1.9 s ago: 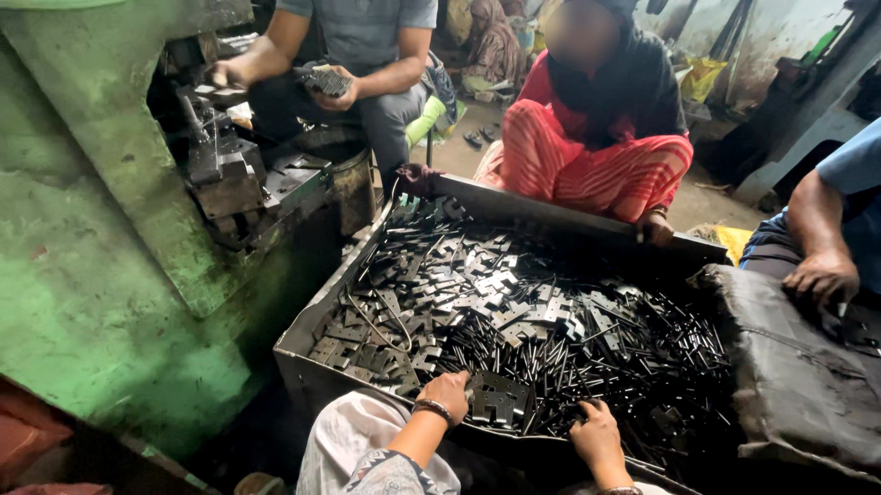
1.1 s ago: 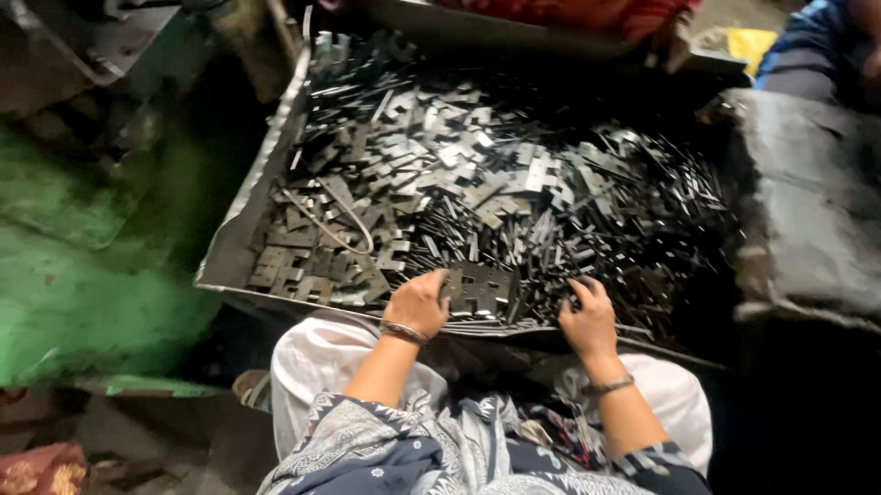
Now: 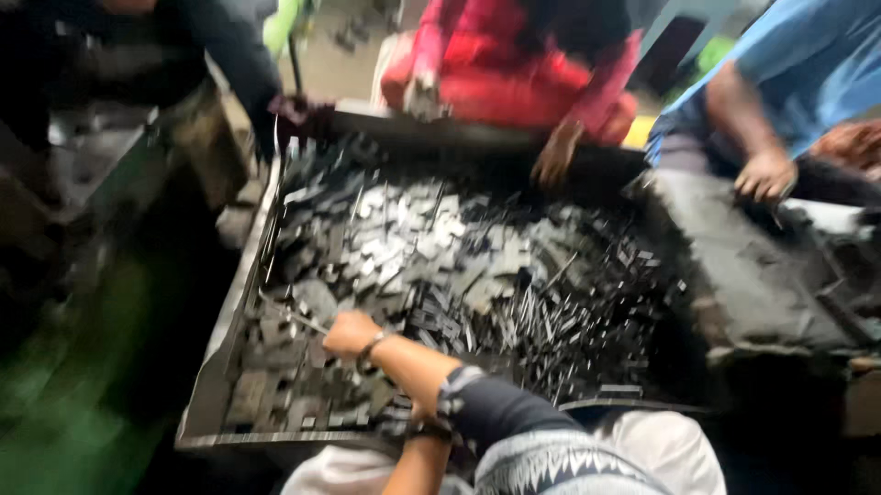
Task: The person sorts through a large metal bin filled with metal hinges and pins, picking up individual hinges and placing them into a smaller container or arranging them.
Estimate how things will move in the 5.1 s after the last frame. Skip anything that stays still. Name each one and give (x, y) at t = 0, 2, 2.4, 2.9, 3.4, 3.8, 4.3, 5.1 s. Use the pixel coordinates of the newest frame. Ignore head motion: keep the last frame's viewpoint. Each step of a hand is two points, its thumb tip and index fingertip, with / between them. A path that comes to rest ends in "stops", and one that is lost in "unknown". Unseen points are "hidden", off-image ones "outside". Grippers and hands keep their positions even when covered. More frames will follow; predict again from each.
U-shaped metal wire tool: (299, 318) (591, 300) (626, 287) (594, 249) (593, 282) (574, 345) (559, 331) (345, 328)
left hand: (470, 385)/(463, 377) (473, 376)/(467, 354) (434, 409)/(424, 385) (438, 426)/(432, 394) (447, 419)/(442, 394) (445, 417)/(442, 395) (441, 420)/(440, 396) (420, 390)/(418, 371)
right hand: (333, 336)/(339, 322) (566, 348)/(566, 336) (603, 320)/(633, 298) (594, 279)/(619, 253) (596, 308)/(611, 305) (577, 386)/(603, 351) (556, 375)/(579, 323) (554, 354)/(559, 338)

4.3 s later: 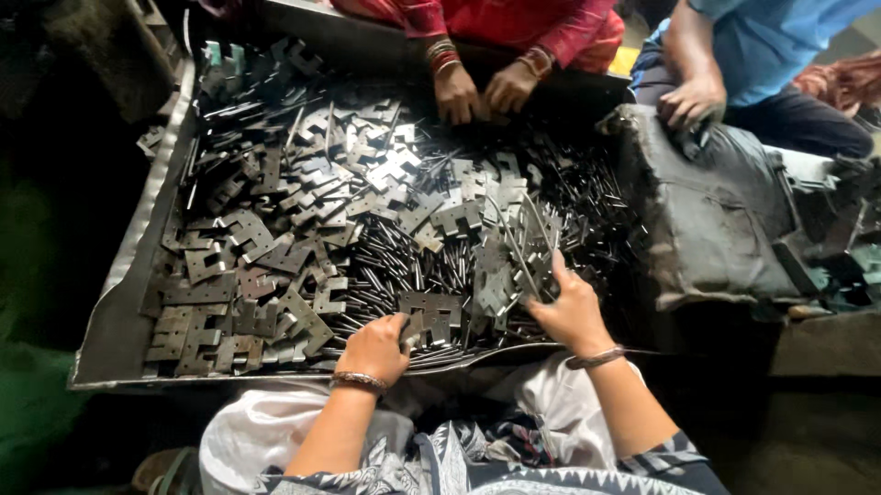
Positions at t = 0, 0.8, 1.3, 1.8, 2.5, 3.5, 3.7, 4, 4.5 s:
U-shaped metal wire tool: (530, 250) (277, 254) stops
steel hinge: hidden (530, 260) (503, 277) (514, 263) (689, 210) (697, 227) (698, 230) stops
steel hinge: hidden hidden hidden hidden hidden hidden (537, 240) (507, 268) (509, 265)
notched steel hinge leaf: hidden hidden hidden hidden hidden hidden hidden (405, 238) (335, 285)
left hand: (405, 341)/(403, 318) (382, 312)/(380, 293) (415, 274)/(412, 269) (391, 276)/(397, 269) (405, 341)/(404, 313) (351, 245)/(365, 220) (398, 233)/(386, 229) (394, 249)/(389, 248) (344, 266)/(353, 258)
right hand: (522, 295)/(550, 243) (520, 274)/(527, 259) (516, 300)/(519, 285) (516, 293)/(514, 263) (682, 239)/(690, 213) (518, 262)/(526, 242) (554, 256)/(557, 241) (520, 282)/(521, 258) (521, 287)/(514, 262)

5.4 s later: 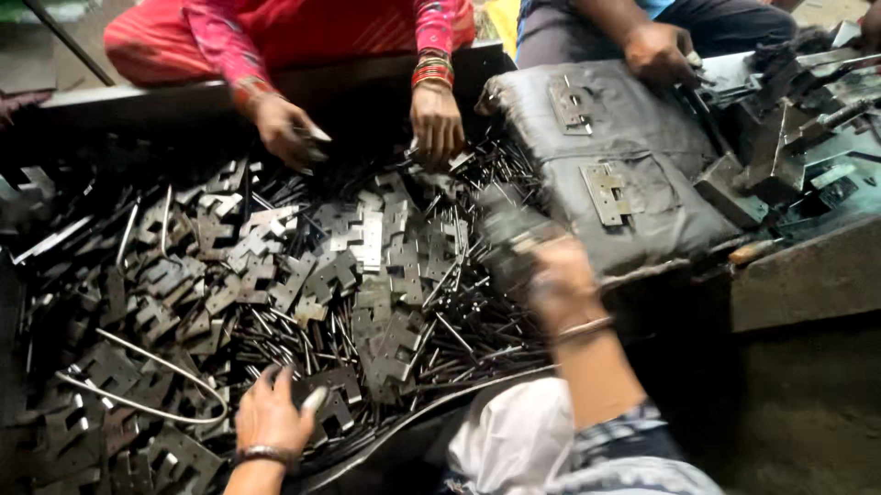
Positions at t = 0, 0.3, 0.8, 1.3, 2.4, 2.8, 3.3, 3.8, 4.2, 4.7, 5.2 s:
steel hinge: (512, 231) (651, 160) hidden hidden hidden hidden hidden hidden hidden hidden hidden
steel hinge: hidden hidden (391, 270) (423, 287) (436, 268) (378, 315) (359, 325) (439, 224) (574, 186) (573, 201) hidden
steel hinge: hidden hidden hidden hidden hidden hidden hidden hidden hidden (379, 289) (460, 266)
notched steel hinge leaf: hidden hidden hidden hidden (320, 364) (304, 382) hidden hidden hidden hidden hidden
notched steel hinge leaf: hidden hidden hidden hidden hidden hidden hidden hidden hidden (311, 350) (232, 346)
left hand: (321, 393)/(300, 355) (286, 398)/(281, 364) (237, 365)/(238, 352) (242, 346)/(228, 338) (309, 370)/(317, 353) (313, 372)/(319, 355) (308, 408)/(270, 378) (239, 425)/(223, 398) (147, 423)/(138, 376) (294, 358)/(306, 339) (271, 340)/(271, 325)
right hand: (530, 241)/(517, 224) (654, 180)/(652, 156) (378, 279)/(398, 254) (436, 281)/(427, 256) (441, 275)/(440, 253) (393, 331)/(381, 295) (378, 320)/(363, 296) (448, 248)/(448, 208) (562, 214)/(566, 184) (379, 304)/(383, 271) (455, 258)/(463, 234)

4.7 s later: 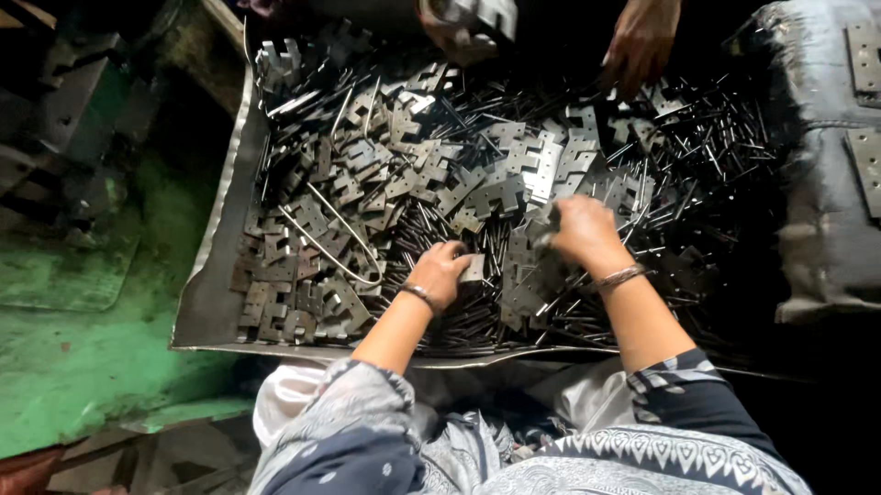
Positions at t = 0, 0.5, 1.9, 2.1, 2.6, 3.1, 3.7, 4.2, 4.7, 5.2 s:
steel hinge: (548, 227) (654, 222) outside hidden hidden hidden hidden hidden hidden hidden
steel hinge: hidden hidden hidden hidden (521, 246) (587, 230) (611, 222) (573, 253) (572, 252) (564, 258)
notched steel hinge leaf: (469, 267) (409, 244) hidden hidden hidden hidden hidden hidden hidden hidden
notched steel hinge leaf: hidden hidden hidden (360, 257) (467, 294) (476, 276) hidden hidden hidden hidden
left hand: (454, 270)/(467, 256) (440, 249)/(442, 235) (419, 245)/(426, 232) (350, 251)/(353, 233) (461, 315)/(458, 297) (485, 292)/(467, 272) (462, 315)/(449, 303) (439, 290)/(430, 278) (434, 277)/(412, 269) (440, 274)/(422, 268)
right hand: (544, 241)/(557, 208) (651, 212)/(670, 185) outside (802, 175)/(845, 135) (520, 274)/(506, 241) (620, 247)/(631, 237) (649, 236)/(661, 228) (603, 258)/(615, 247) (602, 259)/(611, 237) (593, 264)/(595, 239)

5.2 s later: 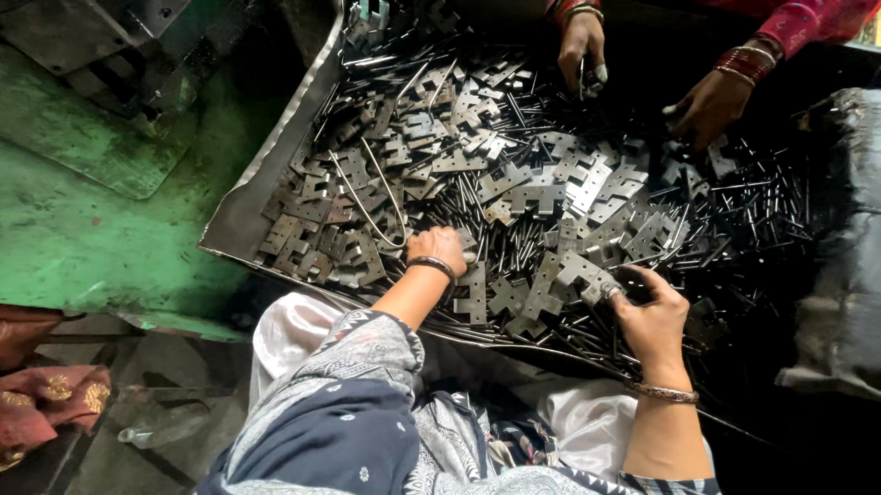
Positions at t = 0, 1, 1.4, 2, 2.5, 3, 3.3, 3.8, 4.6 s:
steel hinge: (588, 276) (618, 282) (505, 296) (805, 220) hidden hidden hidden hidden hidden
steel hinge: (471, 293) (471, 293) (471, 293) (471, 293) (471, 293) (473, 281) (489, 277) (540, 235) (747, 213)
notched steel hinge leaf: (464, 243) (406, 229) (494, 291) hidden hidden hidden hidden hidden hidden
notched steel hinge leaf: hidden hidden hidden hidden hidden (432, 227) (440, 228) (441, 243) hidden
left hand: (463, 257)/(447, 247) (415, 216)/(424, 208) (496, 261)/(526, 272) (373, 250)/(359, 239) (437, 233)/(438, 235) (431, 240)/(417, 238) (424, 236)/(423, 232) (442, 230)/(451, 226) (399, 250)/(386, 230)
right hand: (613, 290)/(623, 267) (617, 291)/(618, 266) (516, 321)/(500, 271) (798, 252)/(816, 217) (778, 236)/(787, 203) (488, 305)/(481, 265) (499, 294)/(492, 265) (551, 259)/(556, 217) (751, 252)/(770, 209)

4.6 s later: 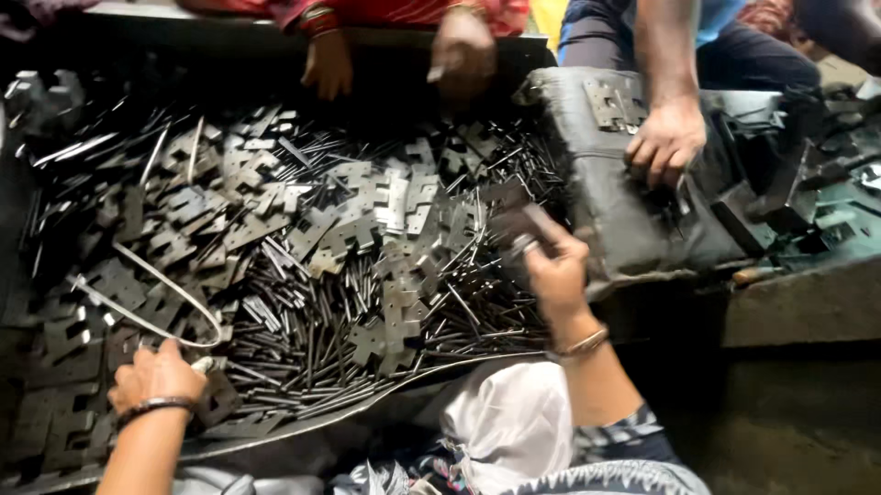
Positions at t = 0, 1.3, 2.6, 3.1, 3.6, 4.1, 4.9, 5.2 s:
steel hinge: hidden (425, 279) (363, 352) (546, 234) (658, 224) (658, 224) (658, 224) hidden
steel hinge: hidden hidden hidden hidden hidden (413, 271) (464, 277) (379, 322)
notched steel hinge leaf: (213, 395) (335, 331) (350, 337) hidden hidden hidden hidden hidden
notched steel hinge leaf: hidden hidden hidden hidden hidden hidden (266, 318) (355, 353)
left hand: (209, 365)/(179, 348) (333, 357)/(318, 346) (365, 335)/(360, 319) (172, 387)/(170, 383) (318, 363)/(300, 353) (342, 304)/(315, 298) (289, 311)/(296, 300) (347, 335)/(365, 316)
right hand: (527, 244)/(525, 208) (448, 281)/(444, 268) (384, 375)/(368, 335) (555, 255)/(558, 226) (562, 234)/(565, 215) (399, 291)/(420, 257) (477, 264)/(468, 255) (391, 319)/(378, 279)

